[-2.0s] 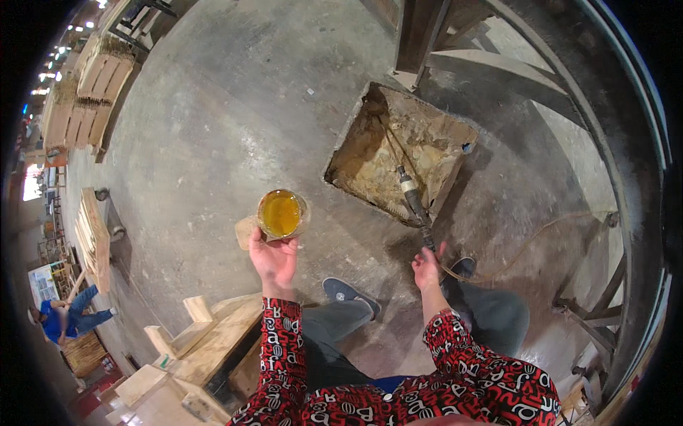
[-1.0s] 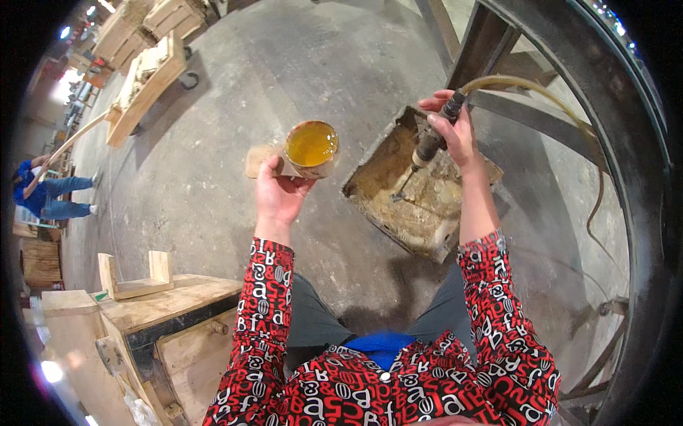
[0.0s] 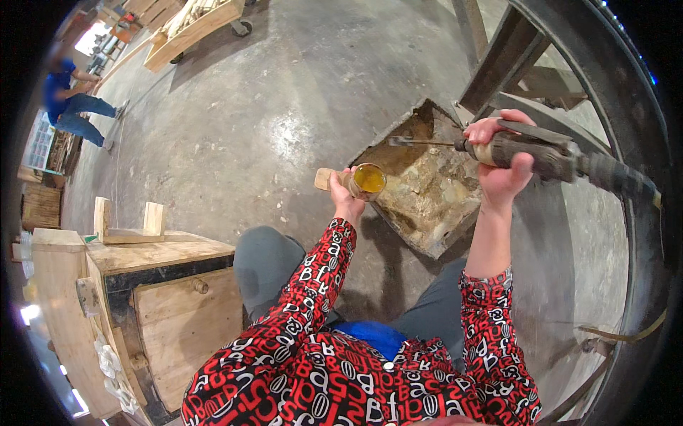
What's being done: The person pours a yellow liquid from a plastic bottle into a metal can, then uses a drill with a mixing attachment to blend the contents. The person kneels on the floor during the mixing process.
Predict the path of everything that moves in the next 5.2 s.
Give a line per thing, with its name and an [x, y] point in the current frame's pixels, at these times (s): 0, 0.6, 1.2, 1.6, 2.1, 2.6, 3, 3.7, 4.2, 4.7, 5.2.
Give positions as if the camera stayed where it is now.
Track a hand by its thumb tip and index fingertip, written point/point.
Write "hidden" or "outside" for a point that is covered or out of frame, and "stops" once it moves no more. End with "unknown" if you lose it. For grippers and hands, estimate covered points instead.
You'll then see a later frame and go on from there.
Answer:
small can of yellow liquid with flat wooden paddle: [367, 181] [379, 170] [391, 184] [399, 190] [403, 196] [402, 196] [401, 194] [401, 195] [400, 193] stops
pneumatic drill with mixing attachment: [523, 155] [520, 160] [489, 140] [475, 146] [477, 146] [478, 144] [486, 138] [487, 139] [489, 141] [498, 141] [504, 144]
left hand: [330, 171]/[346, 165] [340, 164]/[361, 156] [352, 164]/[377, 162] [359, 167]/[386, 168] [365, 169]/[391, 172] [364, 169]/[390, 173] [361, 168]/[387, 170] [362, 169]/[389, 169] [360, 169]/[387, 170] [360, 170]/[388, 169] [354, 169]/[382, 168]
right hand: [528, 161]/[501, 107] [546, 161]/[508, 119] [507, 143]/[475, 126] [522, 167]/[469, 140] [526, 168]/[472, 140] [529, 162]/[473, 137] [531, 157]/[476, 134] [540, 162]/[480, 135] [548, 165]/[484, 137] [553, 166]/[492, 136] [559, 170]/[498, 135]

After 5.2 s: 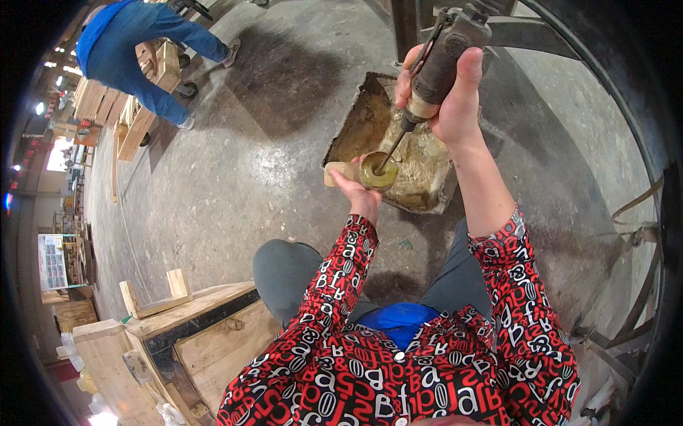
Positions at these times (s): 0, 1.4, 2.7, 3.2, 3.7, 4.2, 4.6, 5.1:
small can of yellow liquid with flat wooden paddle: [378, 171] [339, 151] [389, 176] stops
pneumatic drill with mixing attachment: [440, 70] [473, 64] [407, 84] [418, 83] [428, 67] [438, 70] [443, 78] [444, 82]
left hand: [328, 170]/[356, 156] [284, 162]/[312, 140] [337, 172]/[365, 161] [338, 168]/[366, 156] stops
right hand: [483, 55]/[406, 64] [546, 80]/[434, 46] [448, 75]/[375, 87] [463, 64]/[399, 66] [461, 56]/[406, 60] [477, 58]/[417, 61] [487, 60]/[421, 62] [494, 65]/[421, 63]

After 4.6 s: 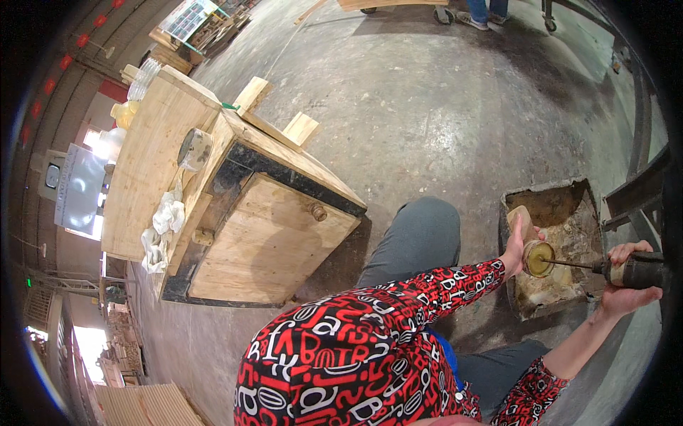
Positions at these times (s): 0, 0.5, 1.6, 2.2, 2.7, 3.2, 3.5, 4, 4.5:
left hand: [518, 211]/[536, 227] [517, 210]/[537, 226] [510, 211]/[532, 228] [513, 213]/[532, 233] [513, 213]/[530, 232] [514, 215]/[532, 236] [513, 213]/[532, 234] [515, 215]/[533, 237] [537, 223]/[547, 230]

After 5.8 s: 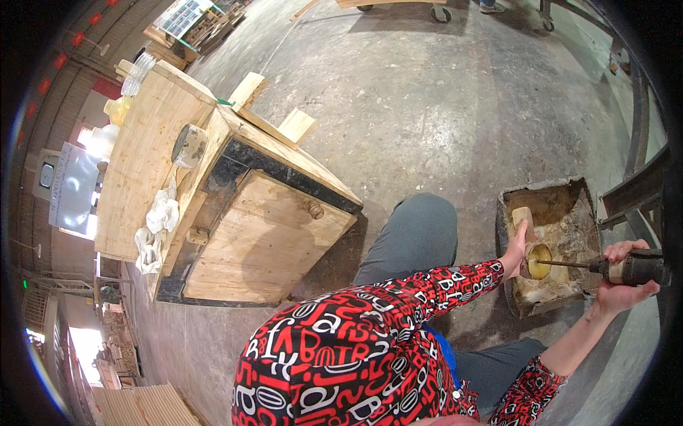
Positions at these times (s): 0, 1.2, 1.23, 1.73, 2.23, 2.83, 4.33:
small can of yellow liquid with flat wooden paddle: [537, 262] [533, 255] [534, 255] [530, 253] [528, 254] [525, 252] [532, 257]

